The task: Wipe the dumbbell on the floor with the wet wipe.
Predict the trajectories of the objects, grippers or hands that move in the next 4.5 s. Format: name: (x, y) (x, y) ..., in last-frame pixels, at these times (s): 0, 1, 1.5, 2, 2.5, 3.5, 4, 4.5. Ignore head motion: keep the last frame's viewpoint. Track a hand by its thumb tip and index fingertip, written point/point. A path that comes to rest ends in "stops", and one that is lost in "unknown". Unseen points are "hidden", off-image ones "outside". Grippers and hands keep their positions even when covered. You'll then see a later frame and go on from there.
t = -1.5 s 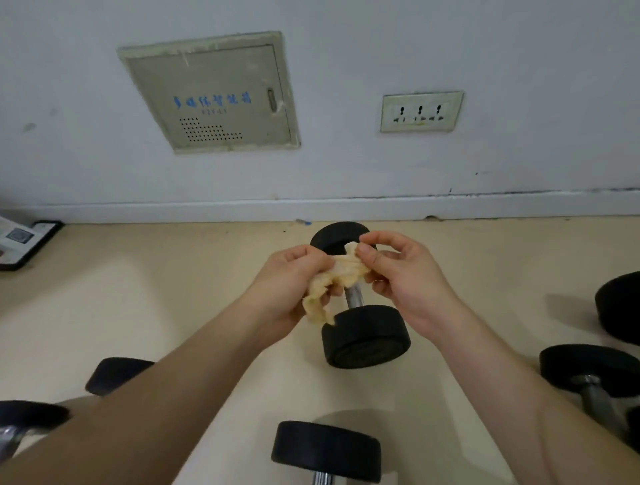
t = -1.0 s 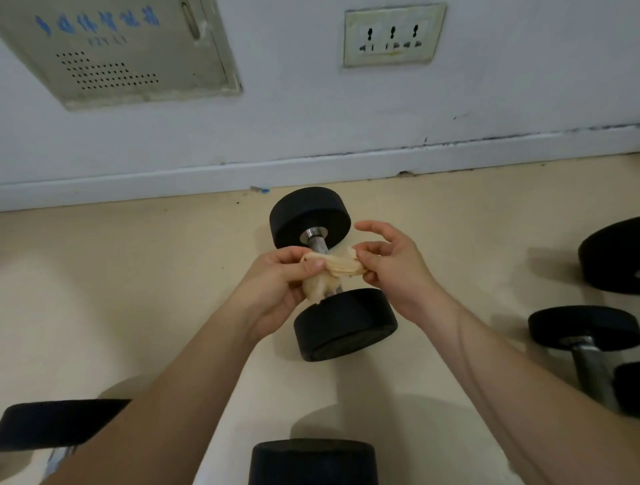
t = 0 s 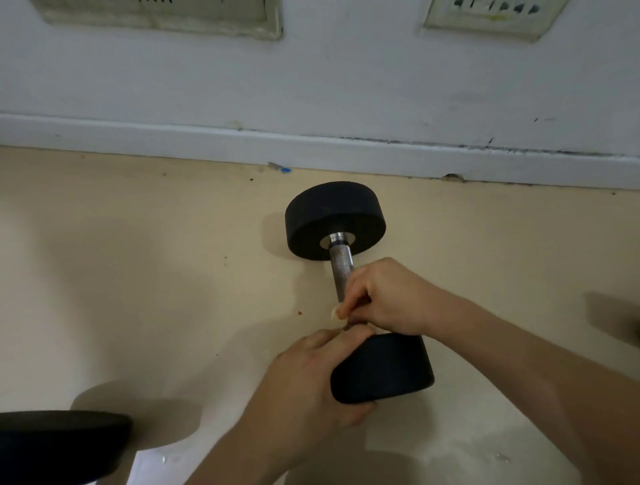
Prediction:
stained yellowish wet wipe: (339, 313) (259, 320) (220, 264) (198, 295) (235, 330) (279, 269) (264, 270) (302, 276)
large black dumbbell: (345, 285) (261, 297) (209, 308) (197, 313) (225, 306) (267, 304) (261, 303) (308, 295)
left hand: (379, 404)/(382, 320) (258, 413)/(222, 366) (177, 396)/(182, 338) (192, 432)/(179, 368) (243, 440)/(248, 384) (289, 263)/(272, 264) (263, 268)/(262, 266) (299, 271)/(303, 267)
right hand: (344, 315)/(333, 311) (264, 320)/(258, 316) (228, 264)/(219, 261) (206, 294)/(198, 291) (237, 321)/(227, 322) (261, 347)/(276, 285) (257, 419)/(259, 350) (353, 355)/(347, 329)

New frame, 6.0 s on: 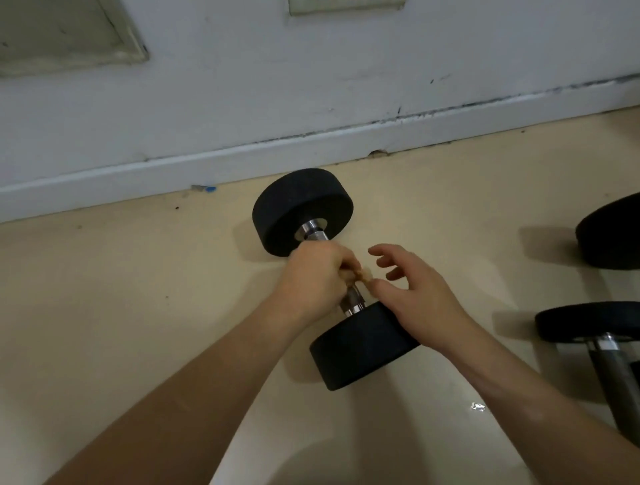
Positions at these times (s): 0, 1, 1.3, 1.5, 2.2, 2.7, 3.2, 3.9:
stained yellowish wet wipe: (362, 274) (385, 282) (363, 254) (333, 277) (492, 394) outside outside (528, 413)
large black dumbbell: (335, 272) (381, 260) (377, 269) (355, 282) (319, 401) stops
small black dumbbell: (616, 378) (616, 378) (616, 378) (616, 378) (616, 378) outside (566, 394) (498, 391)
left hand: (352, 264)/(358, 260) (378, 280)/(386, 273) (345, 240)/(350, 231) (332, 281)/(336, 275) (476, 363)/(470, 369) outside outside outside/(518, 470)
right hand: (370, 277)/(368, 246) (400, 285)/(417, 233) (382, 301)/(413, 240) (346, 344)/(393, 253) (523, 364)/(512, 363) outside outside (534, 392)/(520, 376)

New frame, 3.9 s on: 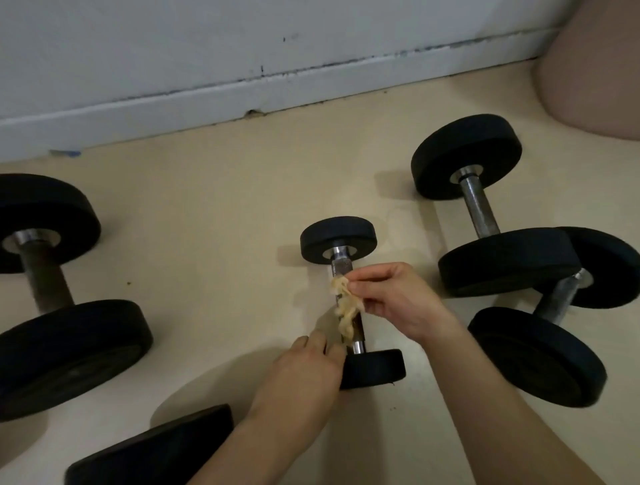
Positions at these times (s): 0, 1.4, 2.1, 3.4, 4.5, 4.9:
stained yellowish wet wipe: (345, 303) (326, 322) (320, 323) (308, 305) (334, 279) (341, 326)
small black dumbbell: (348, 302) (336, 302) (330, 297) (319, 303) (350, 302) (356, 301)
left hand: (337, 372)/(342, 347) (324, 384)/(325, 350) (344, 378)/(329, 340) (324, 416)/(328, 375) (366, 383)/(369, 350) (377, 388)/(384, 353)
right hand: (348, 286)/(342, 278) (330, 321)/(329, 317) (327, 316)/(324, 316) (307, 316)/(306, 298) (338, 282)/(332, 278) (343, 314)/(338, 316)

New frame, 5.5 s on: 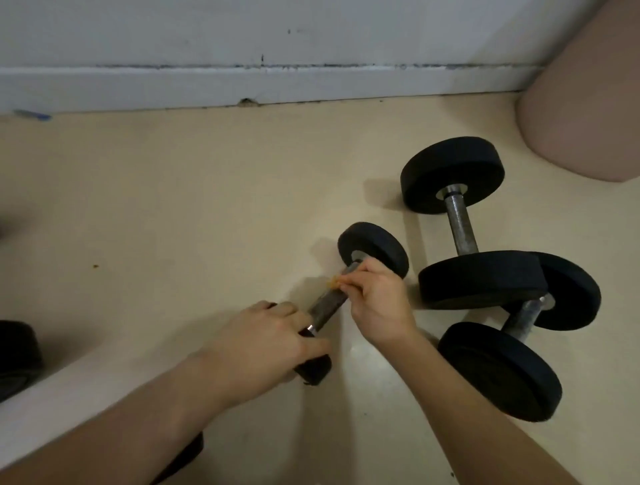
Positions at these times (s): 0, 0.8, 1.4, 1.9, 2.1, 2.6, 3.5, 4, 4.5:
stained yellowish wet wipe: (334, 285) (353, 294) (366, 323) (383, 347) (338, 373) (352, 385) (311, 315) (305, 297) (318, 250)
small black dumbbell: (331, 300) (335, 322) (353, 349) (363, 372) (371, 373) (372, 398) (339, 308) (330, 298) (310, 262)
left hand: (281, 362)/(323, 345) (306, 394)/(279, 300) (331, 422)/(303, 318) outside/(315, 388) (336, 466)/(319, 386) outside/(335, 412) (302, 358)/(296, 316) (308, 362)/(290, 286) (291, 311)/(275, 259)
right hand: (340, 282)/(336, 279) (359, 301)/(354, 295) (372, 332)/(365, 327) (382, 357)/(380, 350) (343, 388)/(343, 377) (359, 389)/(353, 384) (322, 317)/(324, 306) (307, 309)/(311, 294) (327, 259)/(323, 253)

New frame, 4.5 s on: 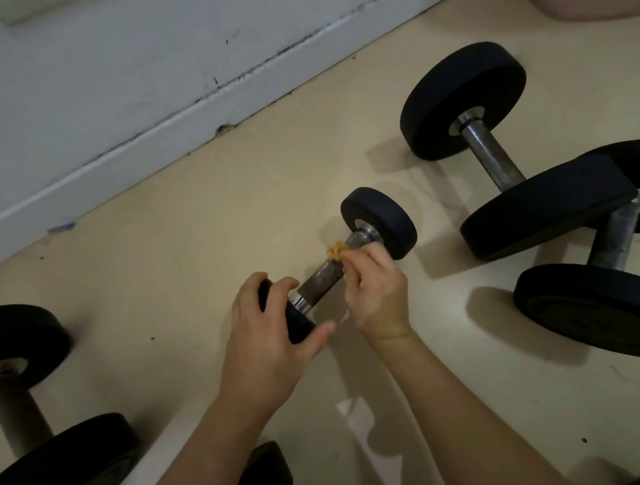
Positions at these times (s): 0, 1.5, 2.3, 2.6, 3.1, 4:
stained yellowish wet wipe: (337, 251) (304, 263) (257, 277) (240, 274) (221, 237) (258, 234)
small black dumbbell: (331, 269) (315, 256) (274, 255) (262, 257) (242, 258) (191, 257)
left hand: (329, 327)/(295, 279) (319, 327)/(302, 286) (260, 310)/(249, 277) (225, 306)/(221, 282) (175, 319)/(193, 286) (174, 286)/(169, 258)
right hand: (348, 257)/(343, 251) (315, 265)/(306, 264) (270, 272)/(259, 273) (250, 276)/(240, 277) (229, 232)/(222, 230) (267, 239)/(269, 229)

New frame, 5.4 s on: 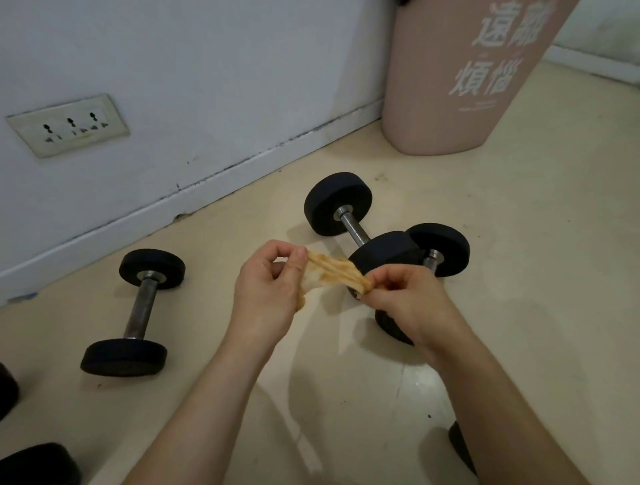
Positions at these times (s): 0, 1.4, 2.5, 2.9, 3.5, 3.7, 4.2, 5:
stained yellowish wet wipe: (332, 271) (432, 324) (458, 335) (302, 263) (257, 277) (269, 279) (272, 267) (276, 270)
large black dumbbell: (355, 230) (360, 228) (280, 258) (280, 278) (262, 292) (262, 292) (265, 290) (273, 292)
left hand: (303, 247)/(310, 260) (386, 286)/(400, 246) (285, 326)/(274, 295) (286, 341)/(279, 311) (252, 303)/(259, 283) (275, 281)/(280, 270) (262, 276)/(266, 271) (276, 279)/(279, 276)
right hand: (358, 296)/(354, 291) (443, 328)/(435, 320) (467, 333)/(463, 330) (308, 261)/(300, 257) (260, 281)/(257, 278) (272, 284)/(265, 274) (279, 291)/(300, 269) (290, 290)/(289, 266)

